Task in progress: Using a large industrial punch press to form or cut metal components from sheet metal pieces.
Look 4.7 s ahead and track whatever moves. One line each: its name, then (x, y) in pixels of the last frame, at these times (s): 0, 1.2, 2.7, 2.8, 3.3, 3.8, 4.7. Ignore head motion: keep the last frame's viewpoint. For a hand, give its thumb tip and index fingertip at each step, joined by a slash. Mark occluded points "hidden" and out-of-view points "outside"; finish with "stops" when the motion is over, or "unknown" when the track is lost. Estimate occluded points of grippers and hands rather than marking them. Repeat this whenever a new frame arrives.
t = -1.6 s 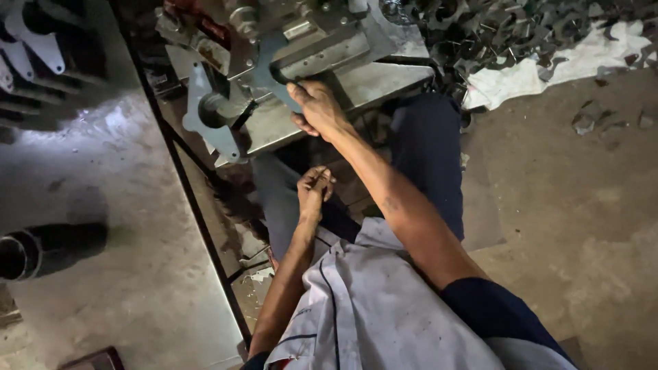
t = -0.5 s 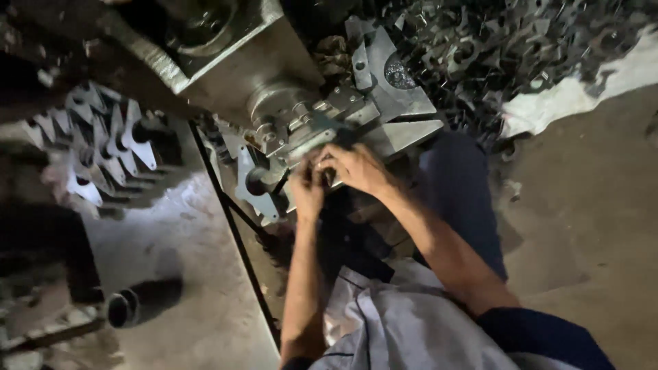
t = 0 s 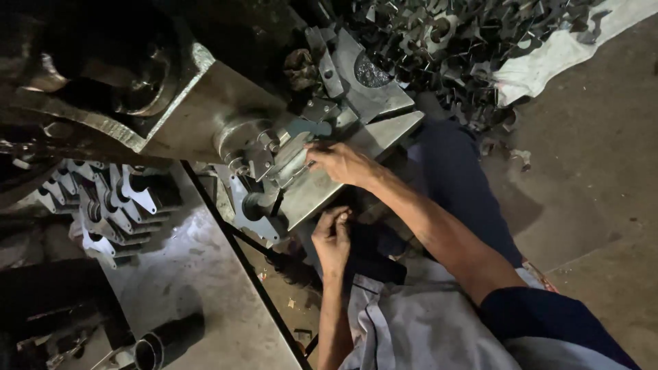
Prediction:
notched steel bracket plate: (309, 129) (404, 64) hidden hidden hidden hidden hidden
notched steel bracket plate: (245, 213) (230, 197) (258, 190) (258, 191) (257, 189) (252, 185) (293, 141)
left hand: (342, 214)/(345, 209) (206, 203)/(205, 206) (189, 226)/(192, 220) (198, 221)/(192, 219) (203, 227)/(197, 223) (272, 218)/(251, 200) (291, 208)/(290, 198)
right hand: (321, 165)/(312, 162) (406, 63)/(404, 64) (281, 189)/(282, 194) (280, 190)/(280, 193) (279, 185)/(283, 191) (287, 155)/(271, 196) (305, 170)/(294, 169)

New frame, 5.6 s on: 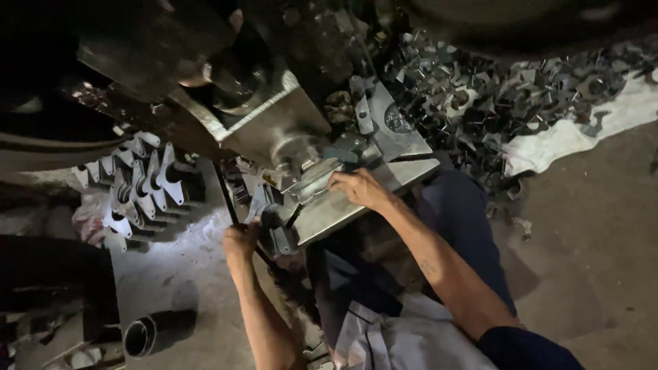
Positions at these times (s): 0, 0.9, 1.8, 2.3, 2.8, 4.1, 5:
notched steel bracket plate: (341, 157) (424, 86) hidden hidden hidden hidden hidden
notched steel bracket plate: (263, 211) (296, 198) (289, 188) (312, 206) (337, 164) (368, 178) (301, 254)
notched steel bracket plate: hidden (253, 224) (253, 224) (253, 224) (253, 224) (251, 219) (234, 244)
left hand: (256, 217)/(251, 229) (293, 196)/(295, 208) (304, 230)/(286, 221) (298, 196)/(300, 195) (316, 226)/(320, 219) (250, 226)/(242, 239) (268, 288)/(261, 283)
right hand: (342, 181)/(332, 182) (431, 118)/(427, 125) (332, 180)/(315, 204) (332, 195)/(321, 194) (341, 192)/(326, 191) (374, 180)/(370, 174) (315, 278)/(298, 227)

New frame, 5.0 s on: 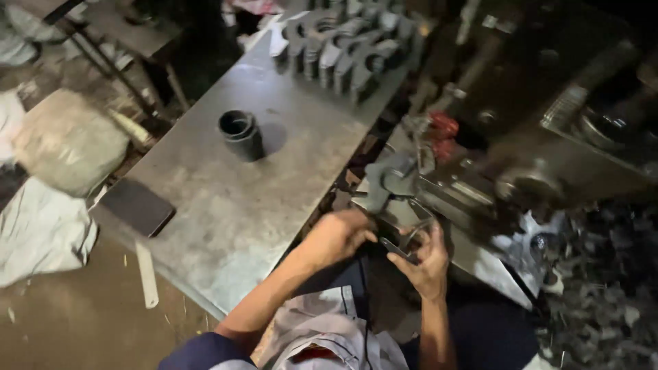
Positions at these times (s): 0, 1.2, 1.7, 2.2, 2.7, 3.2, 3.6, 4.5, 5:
black cylindrical pipe fitting: (241, 135) (361, 224) (370, 229) (277, 168) (247, 156) (228, 148) (251, 148) stops
notched steel bracket plate: (403, 235) (388, 235) (389, 235) (525, 295) hidden hidden hidden hidden hidden
notched steel bracket plate: (380, 179) (380, 179) (380, 179) (380, 179) (380, 179) (380, 179) (377, 169) (445, 207) (442, 187)
left hand: (360, 228)/(362, 219) (340, 241)/(361, 197) (344, 246)/(370, 200) (296, 197)/(273, 153) (274, 173)/(236, 149) (256, 171)/(204, 158) (365, 180)/(355, 173) (440, 200)/(428, 211) (417, 222)/(412, 228)
right hand: (388, 260)/(420, 216) (378, 262)/(400, 204) (375, 260)/(399, 204) (517, 317)/(557, 269) (458, 278)/(467, 271) (404, 299)/(407, 286) (414, 281)/(422, 273) (450, 229)/(432, 230) (446, 211)/(432, 218)

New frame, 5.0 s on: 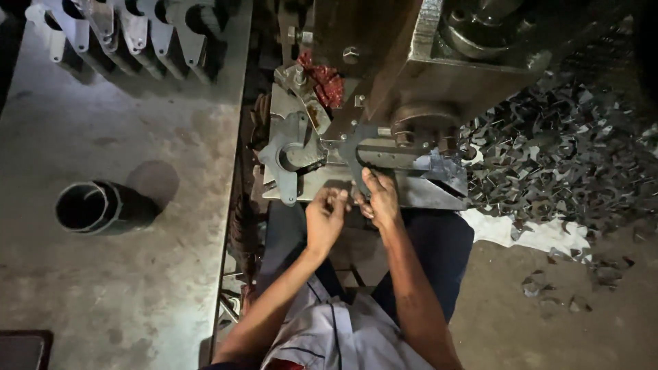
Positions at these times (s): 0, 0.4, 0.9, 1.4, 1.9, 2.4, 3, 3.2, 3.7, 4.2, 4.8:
notched steel bracket plate: (351, 154) (346, 154) (380, 162) (390, 176) (440, 160) (447, 162) (443, 179) (467, 181) hidden hidden hidden
notched steel bracket plate: (273, 157) (273, 157) (273, 157) (273, 157) (273, 157) (289, 155) (314, 168) (342, 172) (354, 159) (353, 152) (367, 172)
left hand: (345, 192)/(343, 199) (340, 193)/(339, 190) (353, 173)/(358, 150) (361, 178)/(366, 167) (349, 209)/(351, 205) (288, 159)/(271, 172) (306, 168)/(300, 175) (337, 163)/(335, 172) (346, 145)/(345, 160) (340, 205)/(337, 198) (357, 159)/(358, 157)
right hand: (367, 170)/(358, 181) (361, 166)/(353, 178) (404, 171)/(375, 176) (387, 187)/(382, 185) (387, 186)/(385, 182) (398, 178)/(400, 160) (446, 174)/(446, 170) (475, 170)/(457, 170) (366, 170)/(359, 182) (373, 165)/(361, 177) (414, 175)/(396, 170)

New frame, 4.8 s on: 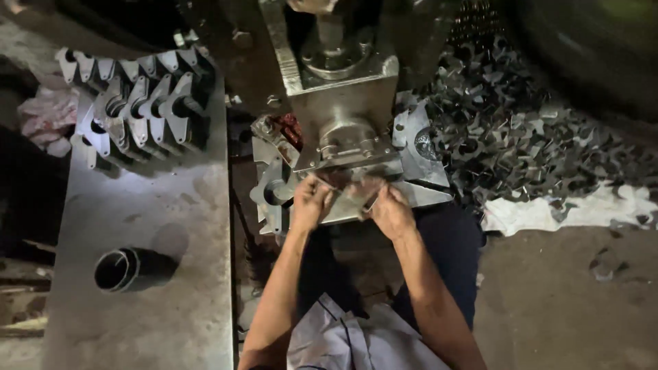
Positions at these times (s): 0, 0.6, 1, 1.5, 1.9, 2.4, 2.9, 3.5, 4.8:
notched steel bracket plate: (342, 193) (378, 181) (377, 176) (378, 168) (448, 150) hidden hidden hidden hidden
notched steel bracket plate: (262, 196) (262, 196) (262, 196) (265, 210) (269, 209) (324, 202) (320, 190) (330, 192) (366, 176)
left hand: (330, 185)/(331, 182) (350, 245)/(355, 241) (332, 237)/(336, 233) (264, 212)/(252, 226) (255, 201)/(243, 210) (314, 192)/(314, 207) (320, 229)/(320, 234) (322, 219)/(311, 201) (305, 234)/(304, 228)
right hand: (383, 185)/(366, 184) (365, 208)/(358, 203) (363, 204)/(354, 198) (369, 187)/(373, 173) (434, 171)/(431, 176) (338, 210)/(331, 216) (335, 195)/(326, 199) (362, 182)/(337, 207) (361, 204)/(349, 200)

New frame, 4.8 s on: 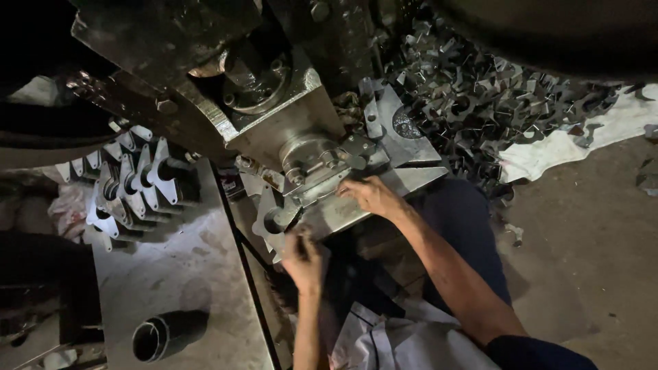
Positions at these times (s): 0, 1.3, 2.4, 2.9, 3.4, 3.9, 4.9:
notched steel bracket plate: (263, 224) (299, 199) (314, 182) (319, 199) (352, 171) (359, 168) hidden
notched steel bracket plate: hidden (252, 223) (252, 223) (252, 223) (252, 223) (267, 216) (307, 203)
left hand: (305, 232)/(303, 226) (293, 189)/(297, 208) (313, 201)/(295, 186) (315, 198)/(318, 192) (340, 239)/(339, 228) (269, 226)/(258, 224) (296, 207)/(301, 220)
right hand: (353, 189)/(339, 188) (339, 190)/(332, 198) (352, 176)/(338, 190) (344, 204)/(337, 207) (348, 193)/(338, 191) (351, 194)/(342, 188) (333, 217)/(329, 223)

